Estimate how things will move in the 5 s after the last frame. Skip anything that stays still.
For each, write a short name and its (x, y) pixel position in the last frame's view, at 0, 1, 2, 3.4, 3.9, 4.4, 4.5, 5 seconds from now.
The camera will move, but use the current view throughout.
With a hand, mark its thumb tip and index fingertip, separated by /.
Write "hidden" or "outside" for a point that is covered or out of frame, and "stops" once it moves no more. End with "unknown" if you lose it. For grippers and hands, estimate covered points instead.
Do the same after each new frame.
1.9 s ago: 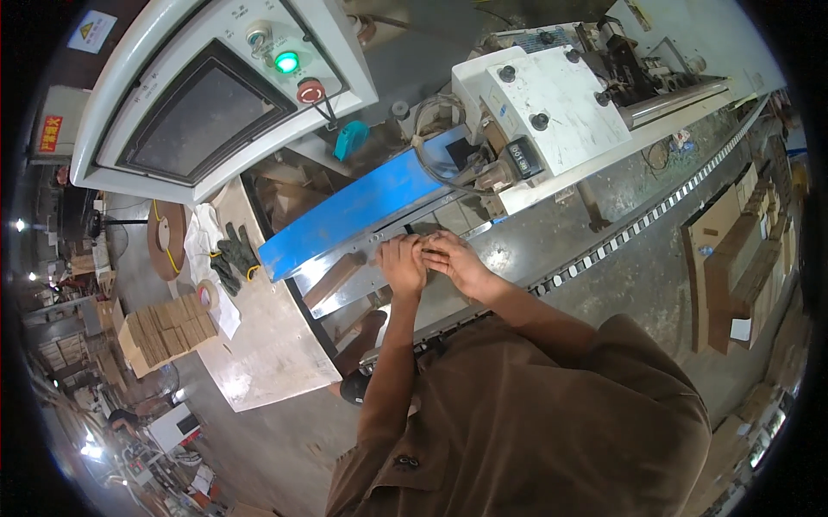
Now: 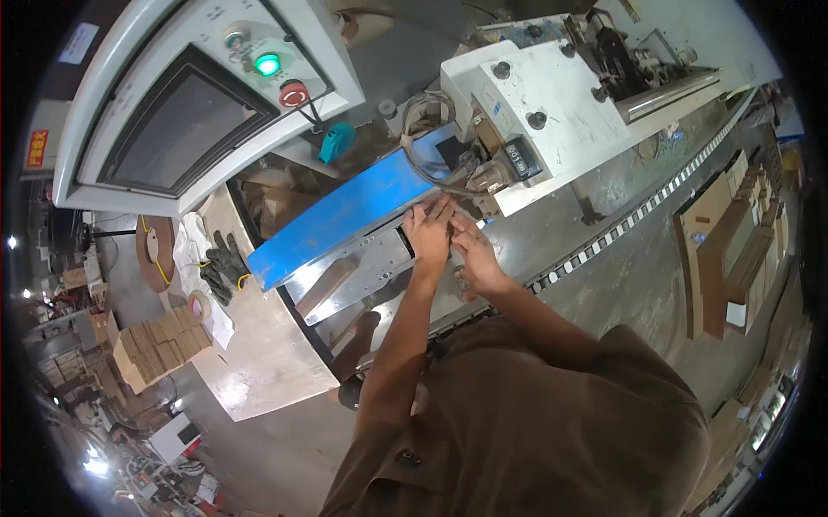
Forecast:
small wood-grain strip: (326, 286) (383, 250) (419, 217) hidden hidden hidden hidden hidden
small wood-grain strip: hidden (327, 286) (327, 286) (363, 261) (404, 224) (414, 221) (423, 215) (446, 204)
left hand: (445, 218)/(451, 202) (393, 256)/(382, 236) (396, 250)/(406, 229) (361, 278)/(346, 263) (394, 245)/(394, 226) (395, 250)/(405, 228) (407, 245)/(414, 222) (441, 217)/(443, 203)
right hand: (457, 235)/(454, 214) (444, 255)/(436, 246) (432, 245)/(427, 228) (438, 251)/(429, 245) (413, 238)/(406, 234) (430, 233)/(419, 231) (441, 229)/(428, 226) (471, 232)/(468, 214)

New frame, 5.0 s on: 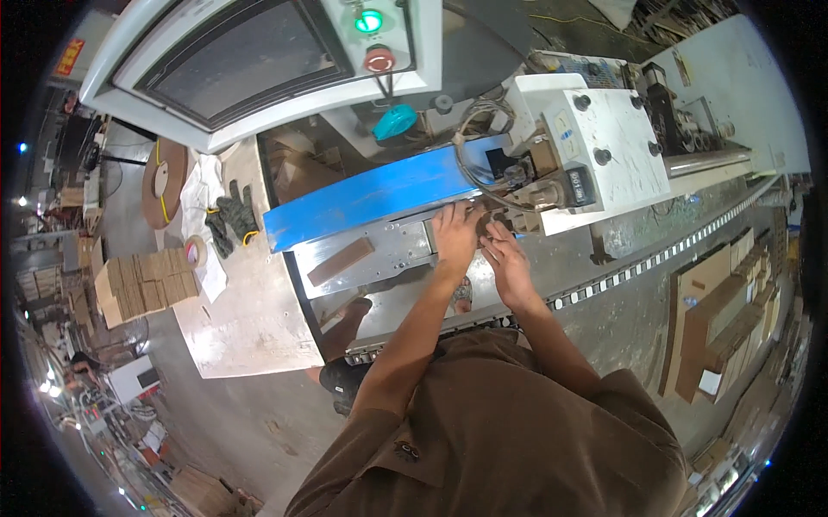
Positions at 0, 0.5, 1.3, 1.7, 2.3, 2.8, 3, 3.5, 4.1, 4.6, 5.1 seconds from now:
small wood-grain strip: (340, 261) (344, 261) (430, 218) (455, 212) (456, 205) hidden hidden hidden hidden hidden hidden
small wood-grain strip: hidden hidden (342, 261) (342, 261) (342, 261) (358, 253) (430, 232) (444, 212) (451, 212) (460, 208) hidden
left hand: (468, 220)/(473, 207) (343, 276)/(334, 256) (407, 242)/(414, 223) (427, 241)/(439, 219) (437, 226)/(441, 212) (356, 270)/(347, 251) (412, 244)/(408, 225) (409, 240)/(416, 227) (418, 240)/(432, 223) (454, 221)/(455, 220) (377, 322)/(382, 322)
right hand: (496, 242)/(494, 224) (464, 243)/(452, 234) (443, 239)/(434, 227) (468, 234)/(458, 222) (494, 244)/(486, 225) (470, 246)/(459, 231) (478, 242)/(470, 230) (446, 237)/(441, 224) (472, 239)/(465, 223) (507, 273)/(504, 257) (522, 285)/(523, 281)

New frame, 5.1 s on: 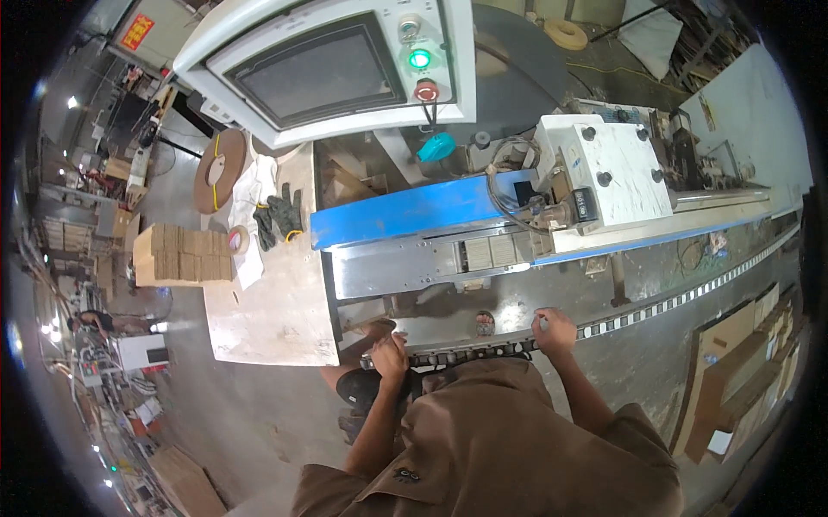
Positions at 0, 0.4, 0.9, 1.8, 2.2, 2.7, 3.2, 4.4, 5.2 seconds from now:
left hand: (397, 335)/(402, 337) (403, 334)/(398, 320) (414, 325)/(411, 321) (383, 434)/(379, 428) (382, 435)/(380, 430) (455, 440)/(460, 436) (392, 446)/(398, 440) (327, 475)/(333, 473) (381, 440)/(388, 438)
right hand: (539, 317)/(540, 313) (541, 318)/(543, 314) (548, 303)/(548, 300) (428, 350)/(419, 344) (335, 380)/(334, 378) (317, 399)/(317, 398) (289, 409)/(293, 407) (319, 474)/(323, 470) (352, 468)/(356, 459)

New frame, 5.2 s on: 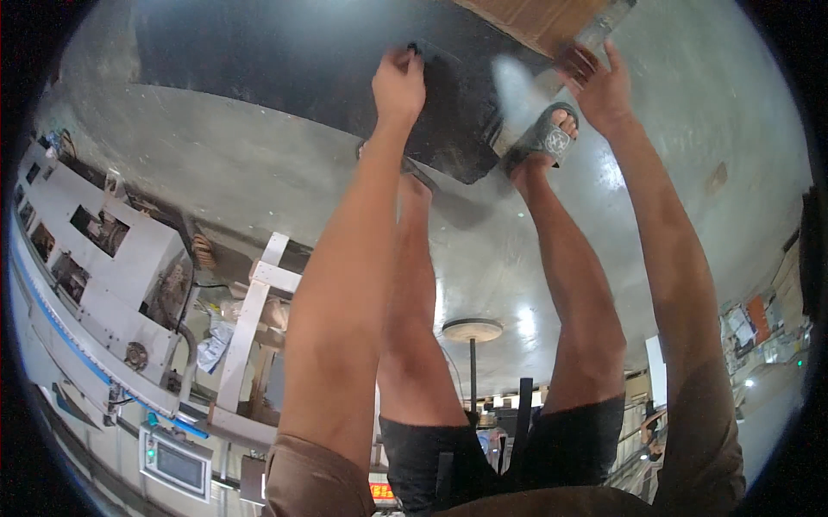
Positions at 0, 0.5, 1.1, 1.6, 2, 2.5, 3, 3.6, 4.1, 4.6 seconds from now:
stack of wood-grain strips: (537, 18) (537, 18) (533, 6) (532, 2) (524, 7) (520, 5) (490, 29) (479, 41) (400, 111) (366, 135)
left hand: (414, 59)/(402, 46) (436, 9)/outside (446, 11)/outside (444, 22)/outside (414, 6)/outside (424, 31)/(420, 7) (383, 47)/(393, 27) (378, 22)/(398, 21) (317, 108)/(336, 106) (282, 123)/(303, 117)
right hand: (604, 43)/(569, 45) (610, 17)/(563, 17) (605, 10)/(560, 10) (604, 13)/(572, 7) (607, 20)/(566, 13) (606, 21)/(559, 18) (591, 49)/(538, 55) (585, 36)/(538, 32) (499, 105)/(460, 99) (464, 138)/(441, 121)

